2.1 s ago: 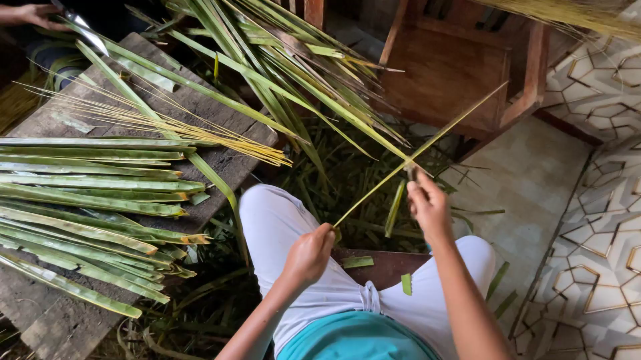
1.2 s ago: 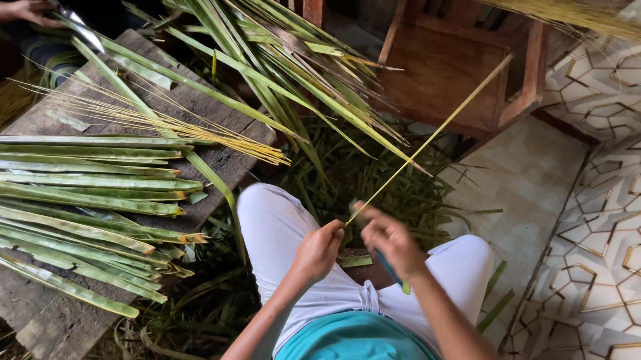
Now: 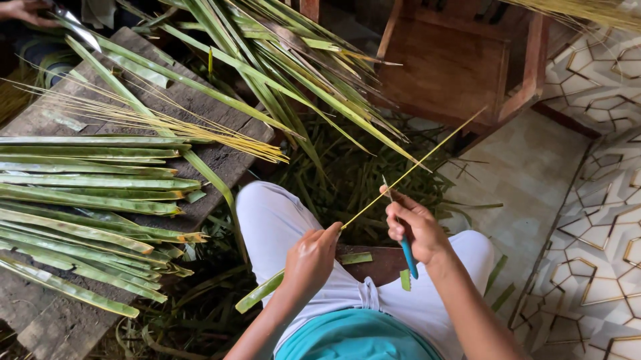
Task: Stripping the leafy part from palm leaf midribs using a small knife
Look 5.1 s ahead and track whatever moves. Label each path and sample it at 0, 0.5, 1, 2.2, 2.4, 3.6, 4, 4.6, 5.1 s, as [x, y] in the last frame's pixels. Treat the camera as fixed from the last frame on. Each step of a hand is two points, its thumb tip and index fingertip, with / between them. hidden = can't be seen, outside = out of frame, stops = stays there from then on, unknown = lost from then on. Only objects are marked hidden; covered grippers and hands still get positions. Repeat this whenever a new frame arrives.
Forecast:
small knife with blue handle: [402, 232] [398, 239] [372, 252] [413, 226] [377, 257] [414, 218] [377, 256] [369, 261] [363, 254]
palm leaf midrib: [386, 192] [386, 195] [391, 184] [391, 185] [392, 189] [394, 185] [397, 184] [403, 153] [427, 158]
left hand: [335, 238]/[341, 225] [336, 241]/[341, 228] [334, 239]/[338, 228] [331, 250]/[338, 253] [332, 244]/[339, 236] [324, 256]/[333, 251] [338, 247]/[341, 238] [343, 236]/[346, 242] [342, 233]/[345, 246]
right hand: [391, 206]/[383, 188] [387, 212]/[380, 195] [360, 235]/[355, 212] [405, 198]/[393, 180] [365, 239]/[354, 214] [411, 190]/[399, 174] [367, 229]/[357, 210] [355, 241]/[346, 223] [351, 242]/[357, 251]

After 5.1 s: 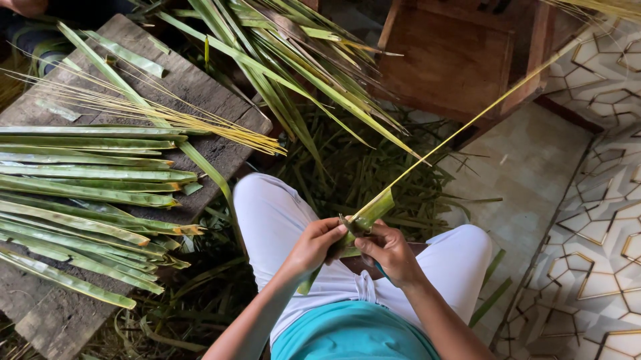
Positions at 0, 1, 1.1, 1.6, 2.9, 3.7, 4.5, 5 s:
small knife with blue handle: [364, 248] [406, 217] [403, 219] [392, 219] [372, 250] [383, 247] [395, 239] [366, 261]
palm leaf midrib: [431, 152] [402, 142] [390, 143] [388, 131] [407, 165] [407, 159] [408, 157] [414, 152]
left hand: [343, 227]/[345, 239] [337, 224]/[346, 230] [336, 221]/[345, 224] [352, 221]/[354, 200] [337, 231]/[341, 207] [327, 234]/[334, 218] [336, 241]/[329, 259] [340, 237]/[338, 247]
right hand: [352, 236]/[358, 246] [398, 188]/[397, 174] [396, 194]/[399, 173] [386, 198]/[393, 177] [362, 226]/[354, 208] [372, 219]/[366, 200] [381, 213]/[373, 192] [352, 241]/[343, 220]

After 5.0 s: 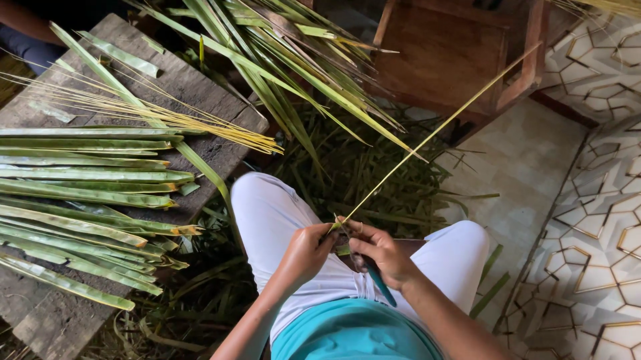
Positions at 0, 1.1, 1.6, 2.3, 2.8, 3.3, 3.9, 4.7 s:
small knife with blue handle: [365, 261] [381, 246] [392, 235] [365, 246] [366, 238] [410, 214] [405, 222] [407, 215]
palm leaf midrib: [413, 152] [413, 158] [398, 126] [435, 132] [422, 143] [407, 130] [425, 142] [419, 142]
left hand: [338, 237]/[336, 247] [344, 243]/[339, 223] [339, 233]/[341, 230] [350, 225]/[353, 235] [355, 223]/[361, 226] [341, 219]/[350, 228] [346, 220]/[352, 227] [336, 225]/[337, 237]
right hand: [351, 241]/[342, 220] [368, 219]/[358, 196] [384, 208]/[371, 185] [352, 239]/[354, 240] [358, 237]/[358, 241] [399, 194]/[399, 172] [395, 195]/[389, 174] [398, 186]/[390, 169]

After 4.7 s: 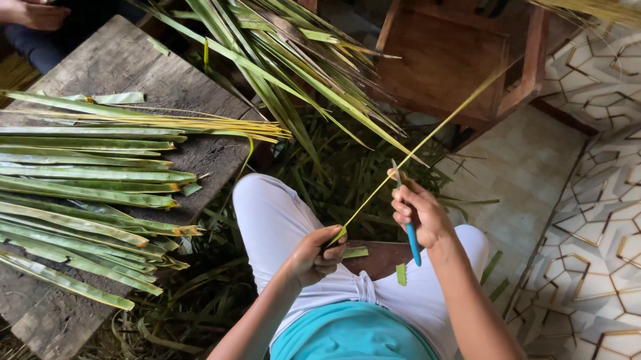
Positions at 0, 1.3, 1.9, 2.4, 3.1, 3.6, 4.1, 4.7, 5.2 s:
small knife with blue handle: [408, 217] [400, 235] [399, 234] [415, 207] [412, 240] [382, 246] [388, 223] [394, 217] [375, 229]
palm leaf midrib: [421, 145] [427, 122] [422, 134] [422, 141] [337, 126] [327, 257] [232, 255] [343, 213] [344, 225]
left hand: [338, 226]/[338, 238] [340, 227]/[336, 236] [335, 223]/[335, 237] [331, 223]/[331, 238] [355, 227]/[357, 221] [356, 223]/[358, 217] [356, 229]/[353, 247] [350, 212]/[355, 202] [348, 219]/[355, 225]
right hand: [400, 188]/[392, 171] [386, 205]/[374, 183] [384, 206]/[371, 186] [407, 179]/[394, 159] [412, 210]/[397, 190] [380, 215]/[373, 193] [382, 195]/[378, 182] [387, 191]/[388, 175] [365, 222]/[372, 189]

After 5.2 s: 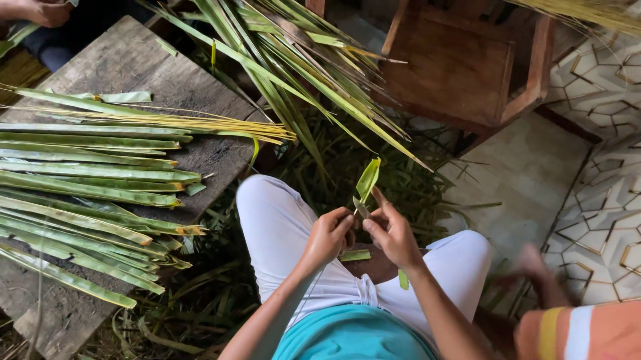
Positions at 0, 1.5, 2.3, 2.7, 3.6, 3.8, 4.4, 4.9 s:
small knife with blue handle: [377, 230] [378, 207] [370, 242] [382, 209] [395, 217] [400, 215] [392, 219] [374, 259]
palm leaf midrib: [346, 225] [331, 225] [346, 212] [345, 222] [354, 226] [347, 223] [355, 224] [353, 222]
left hand: [349, 219]/[357, 225] [330, 229]/[334, 236] [341, 212]/[343, 223] [341, 223]/[344, 233] [352, 232]/[354, 240] [346, 229]/[348, 237] [353, 230]/[355, 237] [353, 225]/[353, 238]
right hand: [367, 222]/[374, 190] [375, 178]/[366, 173] [356, 218]/[352, 201] [372, 182]/[369, 167] [385, 188]/[383, 169] [394, 186]/[390, 168] [384, 191]/[379, 173] [359, 234]/[354, 211]

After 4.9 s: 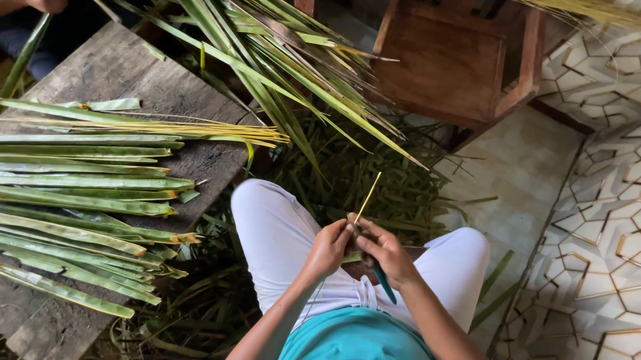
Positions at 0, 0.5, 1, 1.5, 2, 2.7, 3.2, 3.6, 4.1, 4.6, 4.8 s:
small knife with blue handle: [374, 262] [405, 211] [384, 251] [375, 260] [411, 210] [398, 224] [382, 263] [406, 227] [376, 259] [417, 221] [377, 265]
palm leaf midrib: [352, 226] [348, 241] [350, 232] [346, 226] [345, 237] [352, 239] [360, 223] [362, 230] [359, 225] [350, 238] [352, 229]
left hand: [351, 228]/[352, 242] [347, 241]/[350, 259] [349, 227]/[349, 240] [347, 223]/[345, 235] [341, 236]/[342, 252] [350, 242]/[351, 258] [360, 230]/[357, 237] [361, 238]/[360, 244] [357, 234]/[354, 237] [348, 241]/[347, 254] [348, 229]/[353, 246]
right hand: [358, 238]/[353, 215] [401, 182]/[396, 164] [373, 224]/[366, 204] [360, 237]/[353, 213] [405, 183]/[399, 163] [391, 196]/[385, 175] [372, 236]/[364, 215] [403, 201]/[395, 181] [366, 235]/[360, 216] [413, 193]/[408, 175] [361, 243]/[356, 218]

